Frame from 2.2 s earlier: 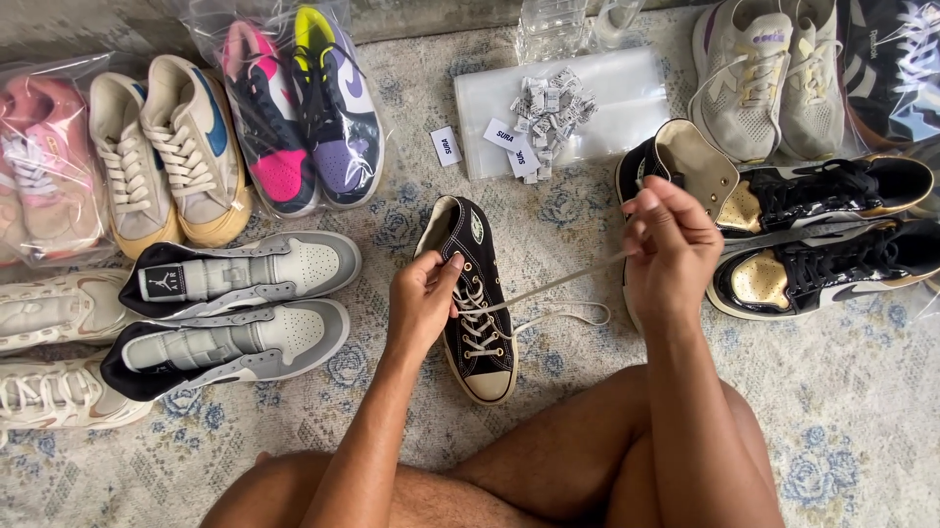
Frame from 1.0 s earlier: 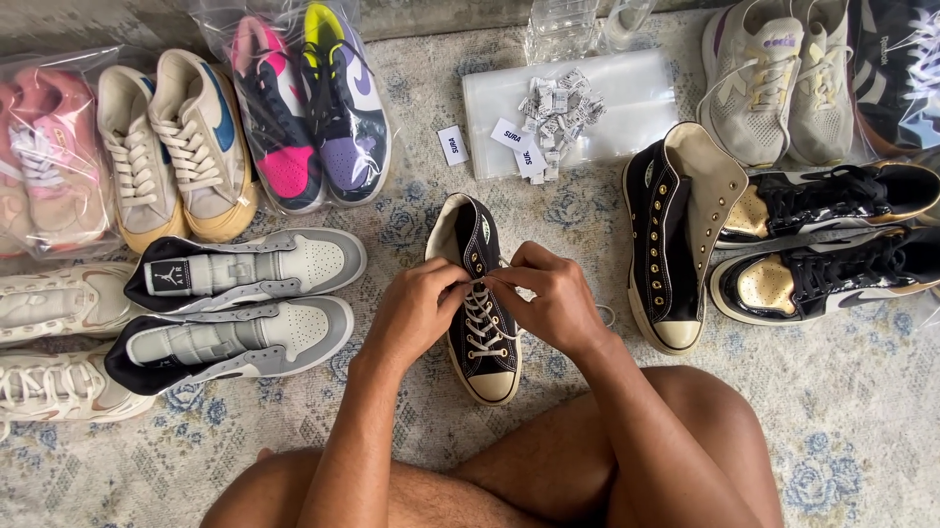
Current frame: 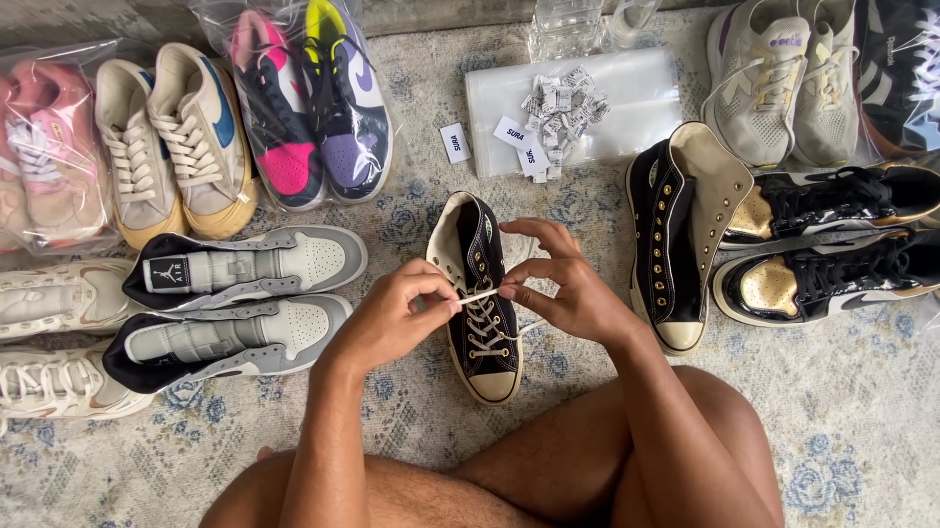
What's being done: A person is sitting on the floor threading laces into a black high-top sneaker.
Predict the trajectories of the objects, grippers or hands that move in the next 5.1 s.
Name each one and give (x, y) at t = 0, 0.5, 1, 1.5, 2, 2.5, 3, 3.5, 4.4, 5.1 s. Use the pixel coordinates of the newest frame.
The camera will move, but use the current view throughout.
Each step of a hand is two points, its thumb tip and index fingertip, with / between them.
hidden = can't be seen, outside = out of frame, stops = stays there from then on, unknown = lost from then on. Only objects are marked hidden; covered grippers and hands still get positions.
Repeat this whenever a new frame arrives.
white shoelace: (480, 301) (484, 308) (471, 304) (479, 310) (472, 307) (469, 311) (487, 315) (482, 314) (491, 295) (502, 287)
left hand: (450, 309)/(456, 310) (469, 311)/(477, 310) (410, 324)/(408, 326) (457, 321)/(452, 331) (386, 347)/(363, 352) (370, 363)/(361, 364) (478, 322)/(479, 328) (473, 303)/(472, 317) (476, 280)/(480, 264) (495, 290)/(490, 279)
right hand: (502, 292)/(504, 292) (489, 306)/(491, 303) (492, 302)/(494, 300) (486, 310)/(490, 307) (504, 298)/(505, 296) (513, 296)/(518, 292) (495, 309)/(496, 303) (493, 293)/(488, 281) (509, 262)/(517, 254) (534, 257)/(537, 247)

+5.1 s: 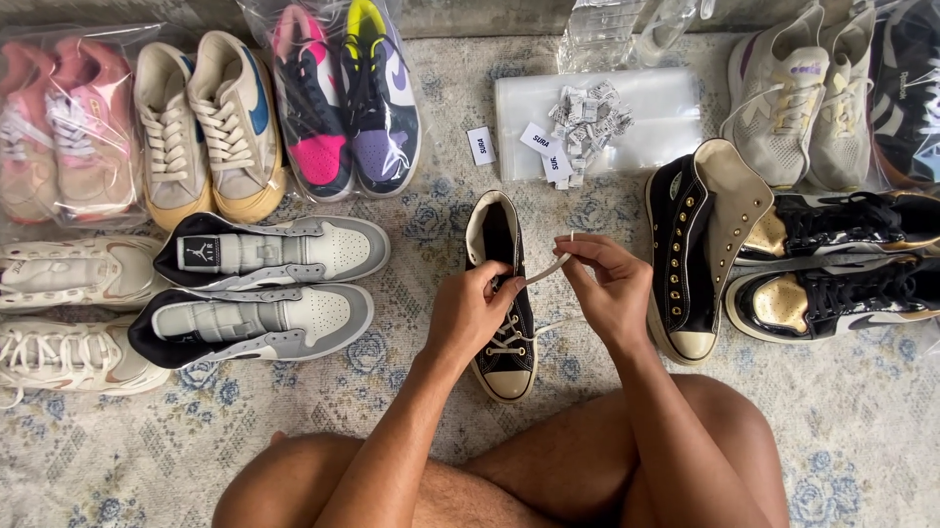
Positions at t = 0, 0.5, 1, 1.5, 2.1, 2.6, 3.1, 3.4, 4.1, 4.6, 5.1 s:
white shoelace: (526, 283) (520, 286) (515, 307) (516, 306) (513, 303) (514, 302) (509, 300) (506, 300) (509, 296) (497, 294) (497, 289)
left hand: (518, 286)/(513, 276) (505, 294)/(513, 276) (515, 285)/(515, 277) (514, 283)/(507, 267) (499, 272)/(504, 273) (497, 270)/(506, 279) (496, 276)/(508, 274) (497, 275)/(509, 266) (496, 275)/(501, 278) (461, 263)/(468, 268) (445, 259)/(450, 263)
right hand: (559, 255)/(563, 245) (570, 266)/(561, 236) (518, 265)/(537, 252) (543, 259)/(539, 266) (553, 265)/(531, 251) (534, 260)/(530, 257) (521, 264)/(527, 256) (520, 269)/(524, 261) (537, 259)/(539, 251) (539, 264)/(555, 238) (559, 294)/(561, 299)

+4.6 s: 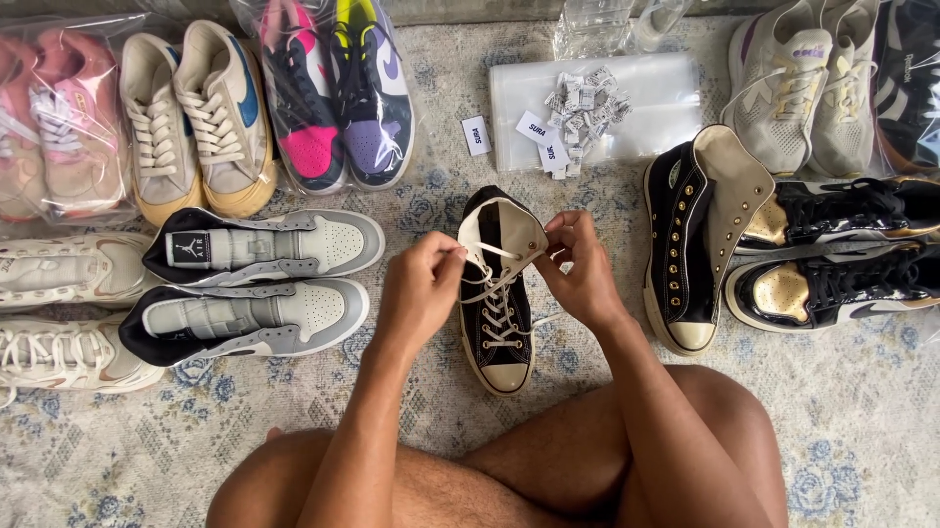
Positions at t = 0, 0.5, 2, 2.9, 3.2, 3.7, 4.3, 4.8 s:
white shoelace: (495, 286) (495, 281) (498, 280) (484, 264) (486, 263) (492, 269) (502, 287) (498, 280)
left hand: (458, 255)/(466, 259) (442, 251)/(447, 255) (420, 230)/(431, 233) (254, 212)/(267, 220) (252, 217)/(265, 227) (345, 244)/(335, 245) (486, 265)/(489, 260) (471, 275)/(468, 280)
right hand: (538, 255)/(555, 228) (558, 286)/(561, 291) (540, 291)/(548, 292) (540, 281)/(549, 275) (532, 274)/(536, 265) (528, 267)/(526, 260) (522, 266)/(524, 259) (515, 259)/(523, 263)

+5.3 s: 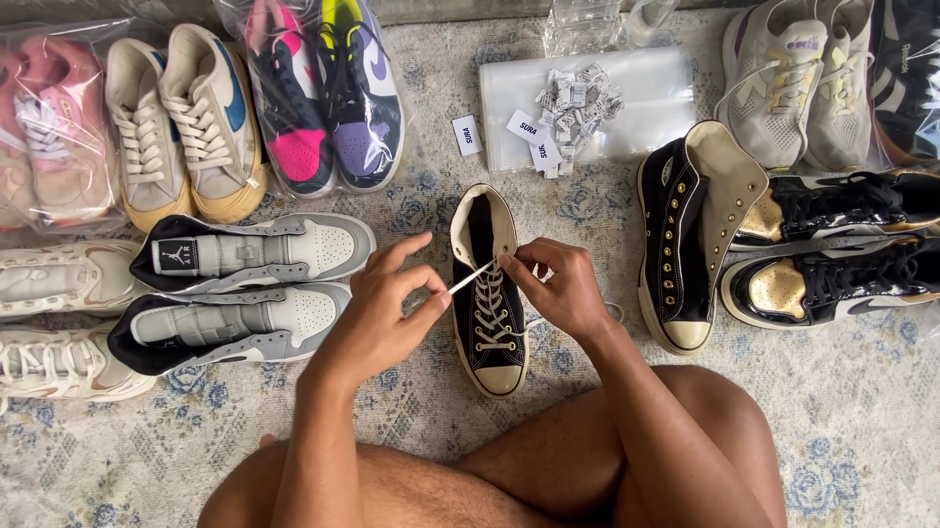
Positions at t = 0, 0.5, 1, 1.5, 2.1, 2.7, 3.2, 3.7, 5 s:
white shoelace: (483, 282) (496, 318) (516, 301) (514, 292) (485, 297) (473, 293) (477, 289) (476, 290) (462, 316)
left hand: (442, 302)/(441, 308) (488, 339)/(495, 344) (495, 301)/(480, 305) (491, 306)/(487, 316) (423, 290)/(433, 312) (390, 330)/(384, 354) (384, 327)/(378, 348) (354, 338)/(353, 362) (334, 345)/(337, 369)
right hand: (508, 259)/(513, 268) (495, 285)/(503, 318) (603, 216)/(587, 230) (607, 219)/(607, 253) (533, 244)/(547, 281) (490, 292)/(510, 280) (537, 282)/(543, 276) (535, 281)/(523, 258) (517, 324)/(506, 303)

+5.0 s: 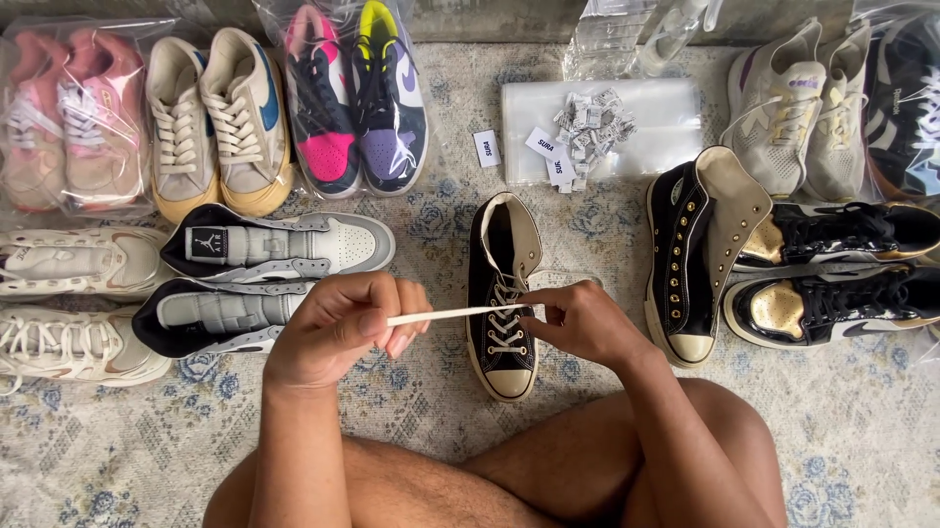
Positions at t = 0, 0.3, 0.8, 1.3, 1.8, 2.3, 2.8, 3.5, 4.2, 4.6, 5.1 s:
white shoelace: (489, 309) (496, 319) (493, 344) (503, 361) (503, 365) (505, 342) (509, 321) (494, 301) (494, 319) (487, 307) (488, 307)
left hand: (385, 321)/(380, 347) (377, 333)/(373, 359) (412, 344)/(416, 372) (368, 321)/(375, 348) (404, 328)/(404, 352) (383, 301)/(388, 326) (361, 275)/(370, 298) (403, 241)/(399, 240) (478, 296)/(479, 293) (477, 289)/(479, 286) (480, 283)/(480, 282)
right hand: (534, 325)/(523, 305) (536, 332)/(529, 311) (516, 362)/(525, 336) (526, 385)/(543, 360) (535, 386)/(548, 381) (554, 367)/(553, 350) (557, 343)/(551, 331) (549, 338)/(548, 317) (487, 288)/(502, 266) (497, 272)/(496, 271) (499, 269)/(492, 271)

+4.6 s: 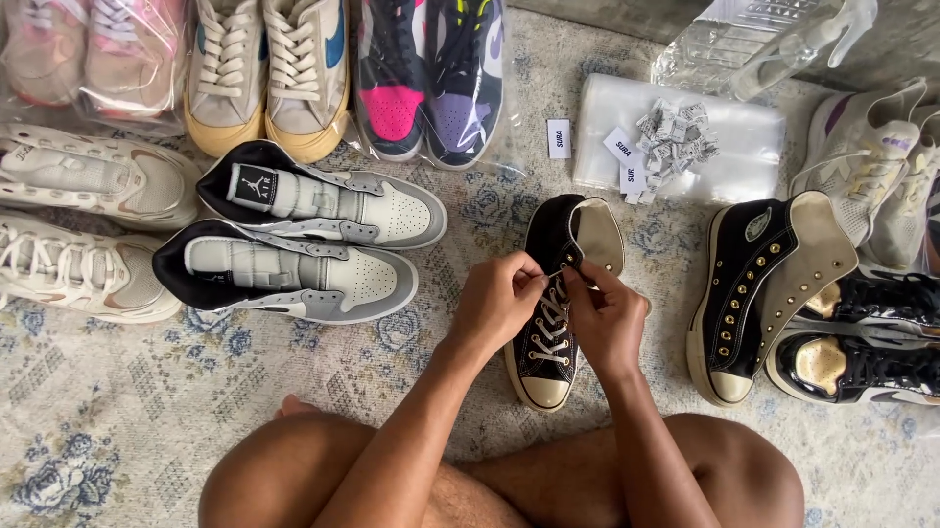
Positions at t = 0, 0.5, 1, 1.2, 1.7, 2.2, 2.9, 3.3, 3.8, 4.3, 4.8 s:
white shoelace: (549, 307) (550, 307) (550, 315) (551, 311) (549, 311) (545, 287) (554, 305) (556, 304) (562, 300) (563, 298) (575, 303)
left hand: (541, 285)/(540, 282) (544, 279)/(543, 278) (549, 278)/(549, 277) (544, 272)/(548, 272) (538, 258)/(544, 255) (436, 196)/(443, 180) (547, 303)/(537, 280) (541, 287)/(536, 285) (533, 281)/(531, 282) (532, 288)/(526, 289) (526, 293)/(518, 296)
right hand: (569, 271)/(566, 270) (573, 270)/(562, 270) (565, 280)/(563, 267) (575, 284)/(560, 267) (574, 278)/(571, 274) (586, 274)/(584, 273) (583, 272)/(579, 274) (583, 276)/(580, 274) (597, 275)/(595, 273) (617, 274)/(613, 271) (672, 287)/(659, 279)

